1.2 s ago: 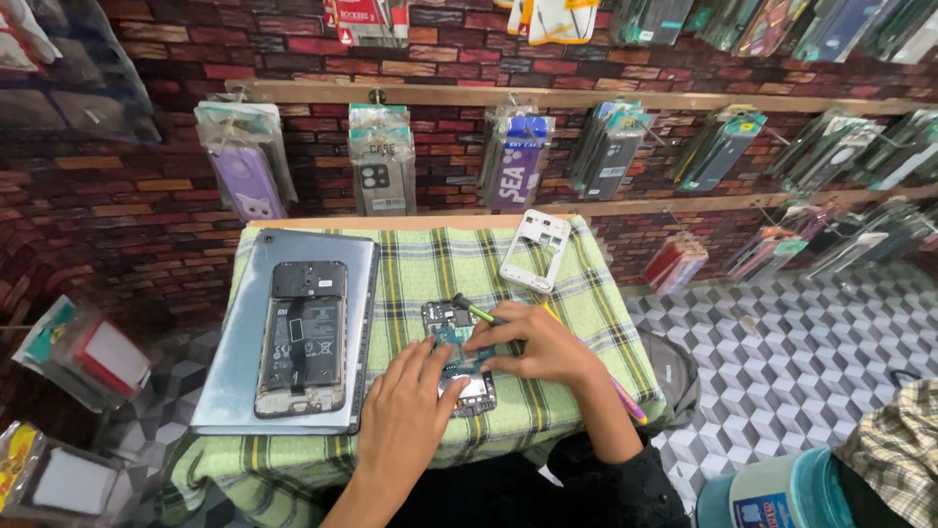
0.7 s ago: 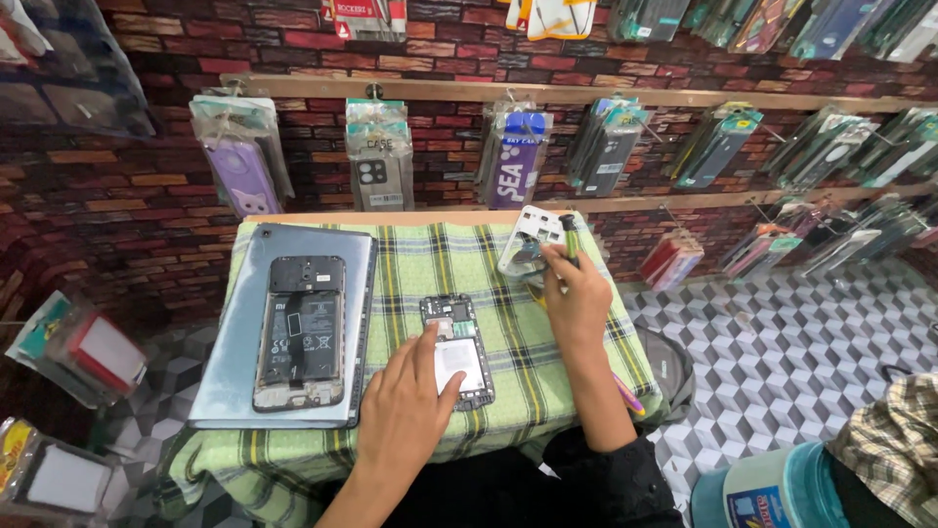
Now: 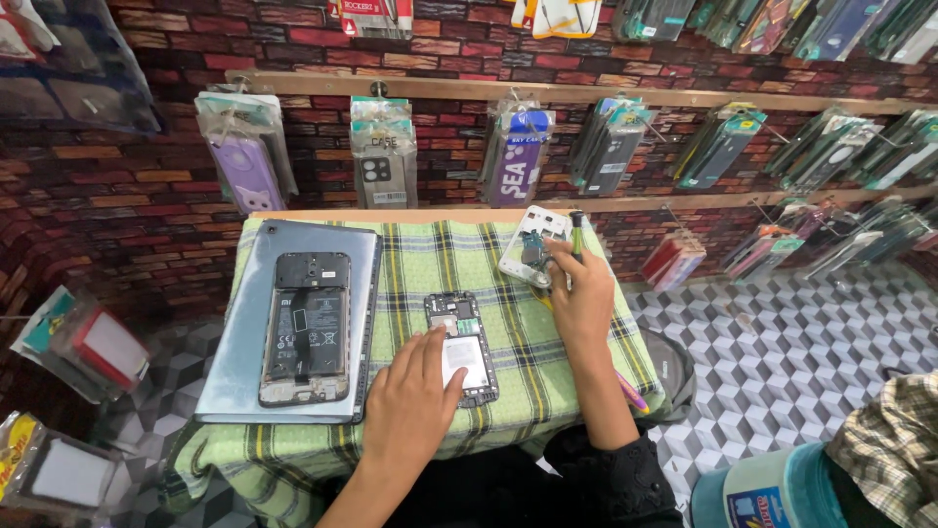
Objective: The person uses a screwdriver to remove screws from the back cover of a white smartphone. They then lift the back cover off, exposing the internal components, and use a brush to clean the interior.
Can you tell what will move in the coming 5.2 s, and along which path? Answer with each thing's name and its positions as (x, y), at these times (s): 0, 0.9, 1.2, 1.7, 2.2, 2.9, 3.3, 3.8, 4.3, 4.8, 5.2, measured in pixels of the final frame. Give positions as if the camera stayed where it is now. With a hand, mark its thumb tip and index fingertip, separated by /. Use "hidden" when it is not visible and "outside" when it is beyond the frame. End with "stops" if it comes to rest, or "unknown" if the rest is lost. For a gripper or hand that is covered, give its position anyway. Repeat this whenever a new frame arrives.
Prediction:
green and black screwdriver: (577, 239) (562, 236) (503, 260) (429, 287) stops
yellow and purple toothbrush: (596, 353) (596, 353) (596, 353) (596, 353) (586, 339) (623, 352) (512, 333) (508, 321) (521, 327) (535, 326) (539, 328)
left hand: (463, 373)/(435, 331) (464, 369)/(439, 334) (467, 369)/(442, 332) (485, 376)/(453, 342) (493, 394)/(453, 335) (495, 410)/(449, 329) (497, 407)/(417, 303) stops
right hand: (553, 264)/(548, 242) (550, 266)/(542, 244) (521, 278)/(486, 255) (455, 272)/(439, 235) (579, 346)/(590, 311) (647, 365)/(632, 339) (544, 345)/(507, 320) (535, 338)/(498, 315) (552, 338)/(511, 312) (567, 349)/(528, 319) (570, 349)/(532, 318)

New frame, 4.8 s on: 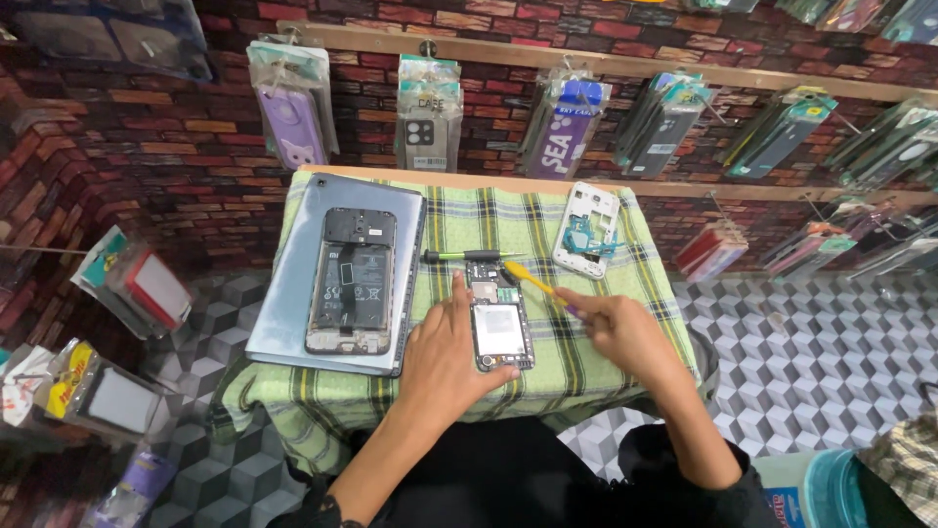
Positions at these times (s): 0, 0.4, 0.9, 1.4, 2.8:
yellow and purple toothbrush: (566, 304) (570, 306) (564, 334) (534, 342) (565, 332)
right hand: (594, 330)/(557, 297) (597, 331)/(560, 296) (585, 350)/(548, 316) (562, 354)/(530, 327) (586, 360)/(565, 313)

